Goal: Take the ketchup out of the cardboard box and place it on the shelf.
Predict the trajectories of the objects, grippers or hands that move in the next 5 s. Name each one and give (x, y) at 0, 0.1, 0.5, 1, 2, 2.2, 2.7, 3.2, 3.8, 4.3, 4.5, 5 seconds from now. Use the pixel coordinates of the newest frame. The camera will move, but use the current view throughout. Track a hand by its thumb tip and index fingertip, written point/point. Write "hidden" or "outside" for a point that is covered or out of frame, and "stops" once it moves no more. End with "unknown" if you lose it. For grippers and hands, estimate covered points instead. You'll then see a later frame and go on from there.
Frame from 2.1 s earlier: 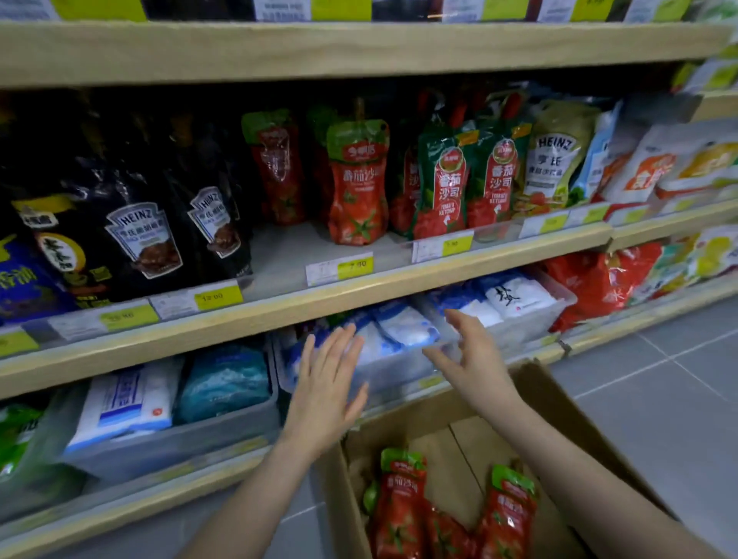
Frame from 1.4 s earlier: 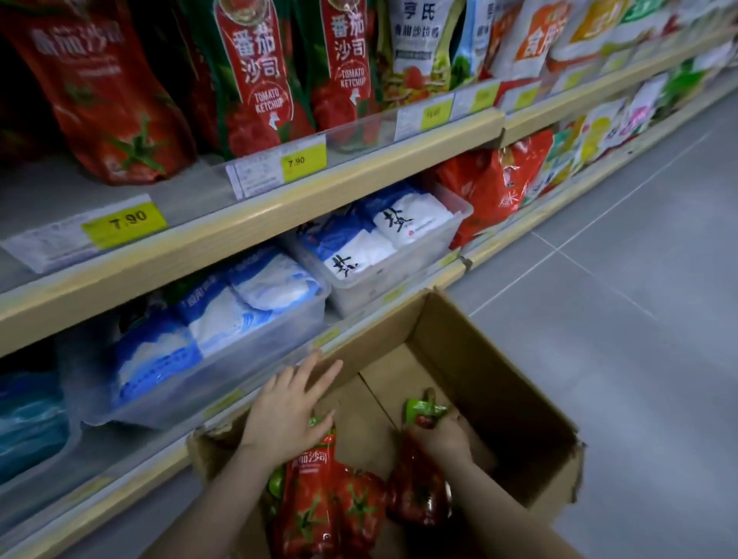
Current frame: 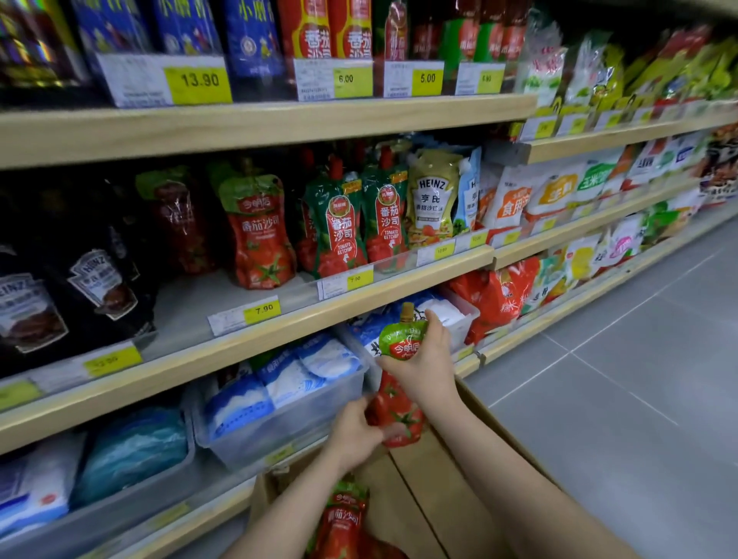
red ketchup pouch with green top: (399, 378) (394, 371) (380, 361) (341, 303) (272, 239) stops
red ketchup pouch with green top: (343, 523) (343, 523) (343, 523) (343, 523) (343, 523) (343, 523) (343, 523) (343, 523) (333, 522) (325, 496) (333, 473) (306, 426)
left hand: (407, 431)/(393, 402) (400, 417)/(384, 390) (385, 406)/(370, 383) (264, 329)/(254, 308) (213, 330)/(203, 316) (212, 332)/(204, 315) (244, 401)/(237, 364) (305, 487)/(299, 446) (304, 480)/(303, 451) (322, 509)/(302, 442) (334, 499)/(310, 436) (334, 454)/(316, 416)
right hand: (376, 357)/(422, 306) (367, 359)/(421, 304) (349, 379)/(384, 340) (320, 314)/(352, 276) (248, 264)/(299, 228) (255, 273)/(300, 236) (296, 340)/(312, 306) (359, 487)/(367, 468) (364, 484)/(363, 488) (348, 463)/(359, 469) (347, 434)/(358, 437) (320, 364)/(324, 364)

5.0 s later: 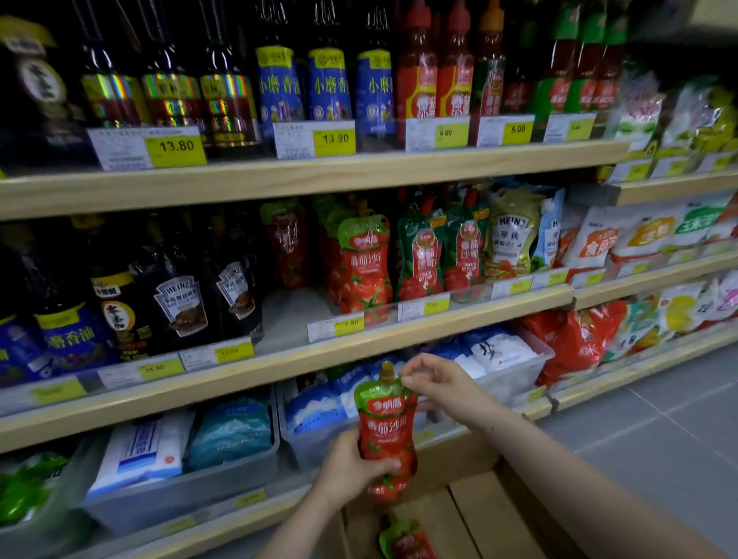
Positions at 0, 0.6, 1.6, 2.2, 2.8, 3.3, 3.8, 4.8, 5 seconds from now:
red ketchup pouch with green top: (386, 436) (339, 332) (305, 276) (294, 264) stops
red ketchup pouch with green top: (407, 543) (407, 543) (407, 543) (407, 543) (407, 543) (407, 543) outside outside (462, 547)
left hand: (404, 471)/(388, 433) (357, 361)/(341, 338) (332, 292)/(266, 261) (315, 277)/(266, 262) (339, 287)/(287, 259) (415, 509)/(413, 488) (426, 528)/(406, 509) outside/(454, 552) (460, 553)/(440, 528)
right hand: (401, 381)/(404, 382) (398, 309)/(394, 292) (408, 319)/(394, 302) (406, 316)/(395, 308) (407, 326)/(396, 305) (498, 448)/(493, 427) (541, 480)/(542, 436) (537, 480)/(542, 438) (534, 479)/(540, 435)

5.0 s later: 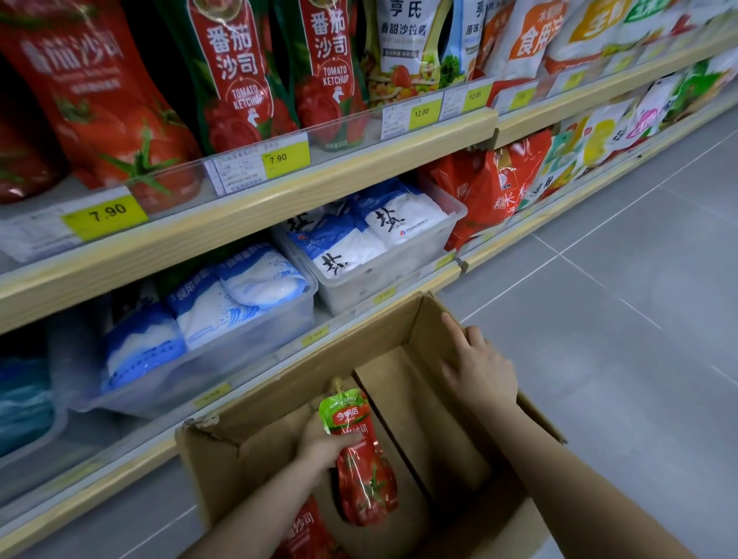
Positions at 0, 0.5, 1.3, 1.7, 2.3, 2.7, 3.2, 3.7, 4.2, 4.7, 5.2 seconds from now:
red ketchup pouch with green top: (360, 456) (297, 407) (201, 337) (231, 283) (134, 253) outside outside outside outside stops
left hand: (364, 442)/(345, 420) (315, 388)/(291, 357) (147, 217)/(152, 248) (242, 369)/(224, 319) (157, 306)/(127, 276) outside (6, 179)/outside (20, 146)/outside (13, 131)/outside (283, 367)/(264, 322) (211, 462)/(207, 413)
right hand: (440, 356)/(448, 310) (404, 338)/(400, 303) (208, 398)/(212, 325) (222, 336)/(227, 298) (198, 189)/(194, 165) (210, 161)/(204, 153) (219, 172)/(206, 152) (223, 179)/(212, 163) (229, 183)/(217, 165) (326, 311)/(310, 264) (315, 476)/(304, 431)

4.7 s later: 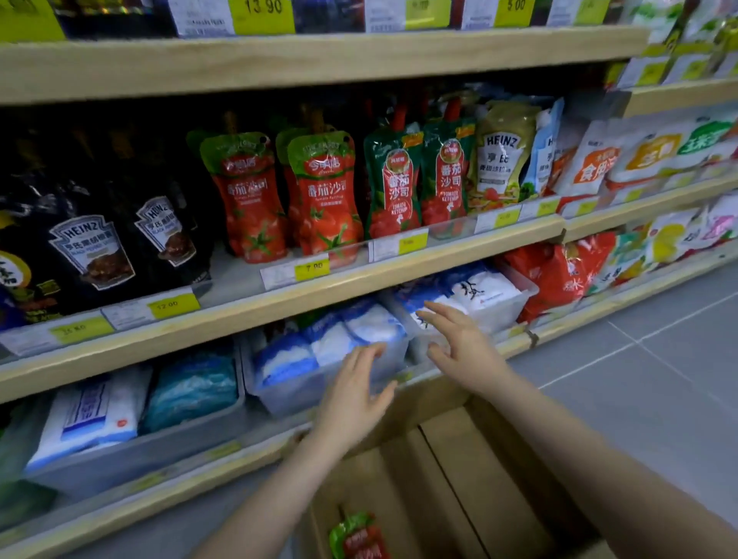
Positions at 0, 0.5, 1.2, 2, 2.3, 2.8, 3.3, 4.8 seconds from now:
red ketchup pouch with green top: (361, 542) (361, 542) (368, 553) (377, 475) (370, 438) (372, 399) (356, 365) (236, 212)
left hand: (395, 377)/(384, 344) (323, 453)/(321, 416) (316, 449)/(323, 412) (339, 465)/(323, 408) (390, 452)/(382, 411) (389, 436)/(378, 399) (338, 386)/(322, 355) (187, 311)/(176, 287)
right hand: (428, 342)/(418, 308) (394, 493)/(386, 453) (352, 530)/(356, 505) (383, 427)/(393, 417) (373, 373)/(381, 358) (372, 360)/(370, 349) (344, 361)/(366, 325) (235, 227)/(257, 207)

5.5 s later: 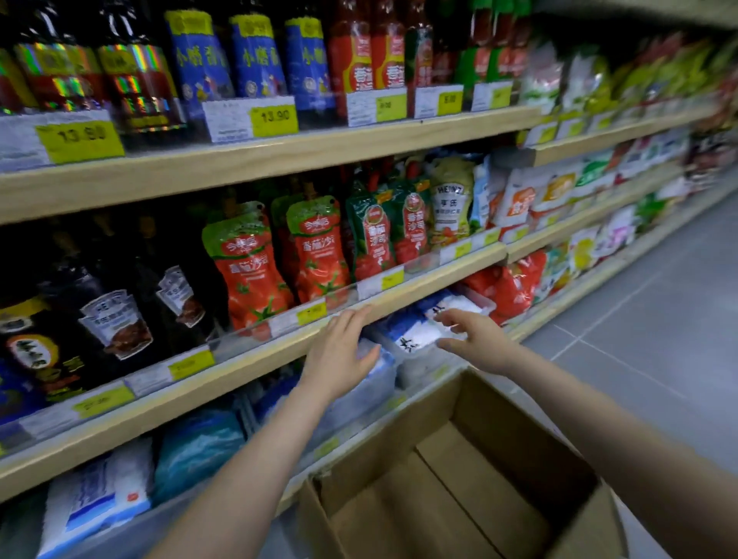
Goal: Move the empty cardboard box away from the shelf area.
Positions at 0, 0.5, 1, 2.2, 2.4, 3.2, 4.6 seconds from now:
open brown cardboard box: (455, 490) (455, 490) (455, 490) outside outside hidden hidden
left hand: (378, 340)/(371, 303) (465, 371)/(456, 346) outside/(385, 548) (591, 159)/(416, 85) unknown
right hand: (434, 338)/(432, 315) (530, 367)/(516, 342) (581, 432)/(558, 410) outside outside unknown

